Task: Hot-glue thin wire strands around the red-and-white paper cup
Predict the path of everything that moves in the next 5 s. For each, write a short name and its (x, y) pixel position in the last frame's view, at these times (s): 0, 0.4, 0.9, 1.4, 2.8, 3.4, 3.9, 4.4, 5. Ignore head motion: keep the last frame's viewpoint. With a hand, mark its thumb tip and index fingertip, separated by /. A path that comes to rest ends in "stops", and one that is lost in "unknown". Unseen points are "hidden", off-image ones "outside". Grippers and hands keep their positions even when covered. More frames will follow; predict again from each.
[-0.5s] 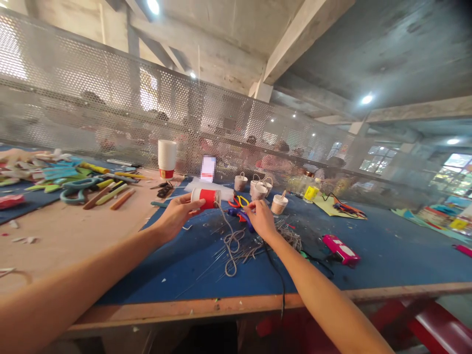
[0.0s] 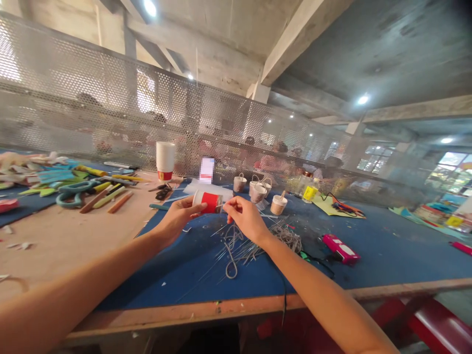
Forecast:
red-and-white paper cup: (208, 202) (210, 204) (211, 206) (211, 205) (212, 206) (213, 207) (213, 208) stops
left hand: (209, 203)/(211, 203) (212, 206)/(214, 205) (214, 209)/(215, 208) (214, 209)/(215, 207) (214, 209)/(217, 206) (213, 210)/(216, 208) stops
right hand: (224, 207)/(225, 210) (225, 197)/(225, 201) (225, 197)/(225, 200) (226, 197)/(226, 200) (226, 199)/(225, 202) stops

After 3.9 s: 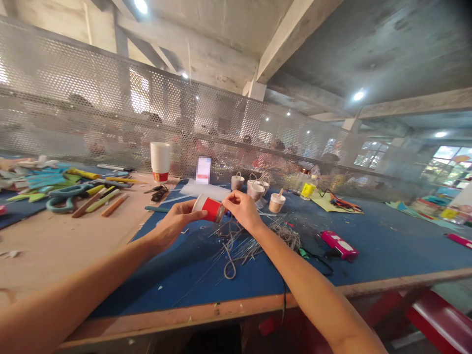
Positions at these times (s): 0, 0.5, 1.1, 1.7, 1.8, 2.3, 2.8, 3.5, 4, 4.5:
red-and-white paper cup: (209, 208) (209, 208) (208, 211) (202, 203) (201, 202) (198, 200) (200, 202) stops
blue hot glue gun: hidden hidden hidden hidden hidden (237, 213) (240, 213) (247, 189) (241, 200) (237, 208)
grey cord strand: (229, 247) (229, 247) (229, 247) (228, 245) (228, 245) (221, 239) stops
left hand: (210, 212)/(214, 208) (211, 212)/(214, 209) (211, 213)/(214, 209) (205, 204)/(207, 203) (204, 203)/(206, 203) (202, 202)/(203, 200) (204, 206)/(204, 202) (205, 204)/(206, 204) stops
right hand: (224, 201)/(225, 205) (224, 201)/(225, 205) (222, 200)/(222, 204) (219, 207)/(217, 204) (217, 209)/(214, 208) (239, 203)/(239, 206) (239, 222)/(254, 225) (247, 200)/(248, 202) (235, 210)/(234, 211) (230, 216)/(233, 220)

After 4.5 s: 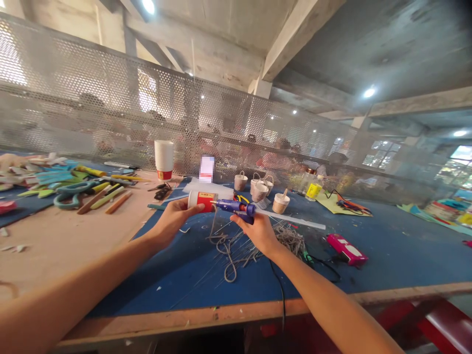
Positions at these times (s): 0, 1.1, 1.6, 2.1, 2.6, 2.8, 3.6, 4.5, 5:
blue hot glue gun: (240, 208) (238, 211) (238, 211) (238, 211) (240, 209) (240, 209) (240, 208) (241, 206) (248, 203)
right hand: (232, 217)/(235, 221) (232, 219)/(236, 213) (232, 219)/(236, 212) (233, 218)/(238, 214) (235, 216)/(239, 213) (235, 215)/(239, 211) (235, 215)/(240, 210) (234, 214)/(237, 223) (245, 207)/(246, 216)

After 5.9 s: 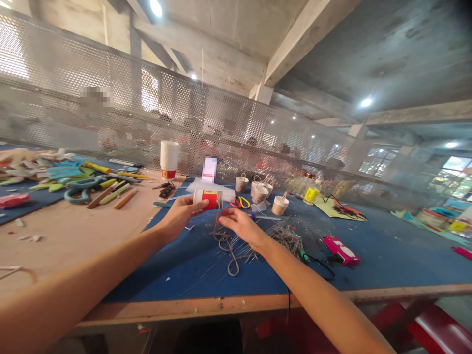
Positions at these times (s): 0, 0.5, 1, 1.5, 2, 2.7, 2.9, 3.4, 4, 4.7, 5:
red-and-white paper cup: (208, 200) (210, 205) (213, 208) (213, 210) (214, 210) (215, 213) (215, 212) (215, 213) (215, 207) (211, 203) (210, 202)
left hand: (211, 203)/(213, 200) (214, 205)/(217, 204) (218, 208)/(221, 208) (217, 209)/(220, 208) (217, 210)/(222, 207) (218, 216)/(221, 212) (218, 217)/(222, 212) (218, 217)/(222, 214) (217, 210)/(220, 208) (213, 203)/(216, 203) (213, 203)/(215, 202)
right hand: (218, 219)/(221, 215) (227, 201)/(228, 206) (227, 199)/(228, 204) (228, 200)/(229, 204) (228, 201)/(228, 205) (227, 205)/(229, 210) (227, 206)/(229, 210) (227, 205)/(229, 210) (238, 192)/(228, 203) (219, 216)/(224, 198) (222, 211)/(228, 200)

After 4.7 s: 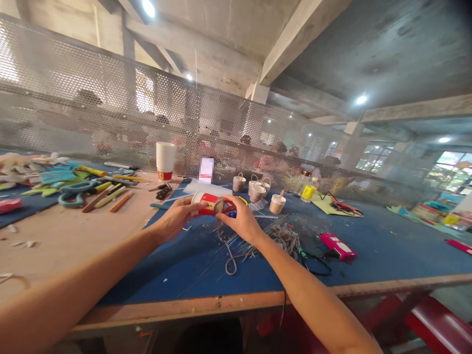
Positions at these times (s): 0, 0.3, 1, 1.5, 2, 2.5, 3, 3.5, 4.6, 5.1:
red-and-white paper cup: (208, 204) (207, 202) (200, 195) (199, 196) (201, 197) (203, 200) stops
blue hot glue gun: hidden hidden hidden (240, 216) (247, 206) (245, 196) (237, 208) (236, 210) stops
grey cord strand: (226, 240) (225, 238) (218, 237) (219, 232) stops
left hand: (210, 203)/(212, 203) (209, 203)/(212, 202) (202, 196)/(203, 196) (203, 196)/(204, 196) (203, 198)/(204, 198) (206, 200)/(207, 202) (209, 203)/(211, 202) stops
right hand: (216, 215)/(221, 197) (219, 210)/(224, 200) (213, 221)/(213, 226) (242, 219)/(252, 224) (249, 210)/(255, 215) (239, 201)/(239, 205) (231, 217)/(232, 214) (230, 218)/(232, 213) stops

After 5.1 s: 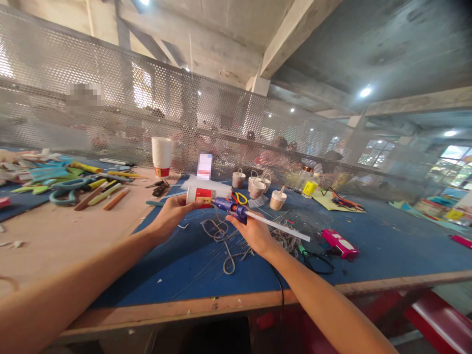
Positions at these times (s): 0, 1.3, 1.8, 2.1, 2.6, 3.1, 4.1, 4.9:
blue hot glue gun: (233, 208) (233, 212) (233, 211) (240, 202) (248, 204) (246, 210) hidden hidden
right hand: (227, 218)/(231, 212) (227, 220)/(231, 217) (226, 219)/(230, 214) (233, 211)/(236, 221) (243, 207)/(246, 215) (243, 214)/(257, 226) (218, 207)/(218, 210) (218, 199)/(219, 202)

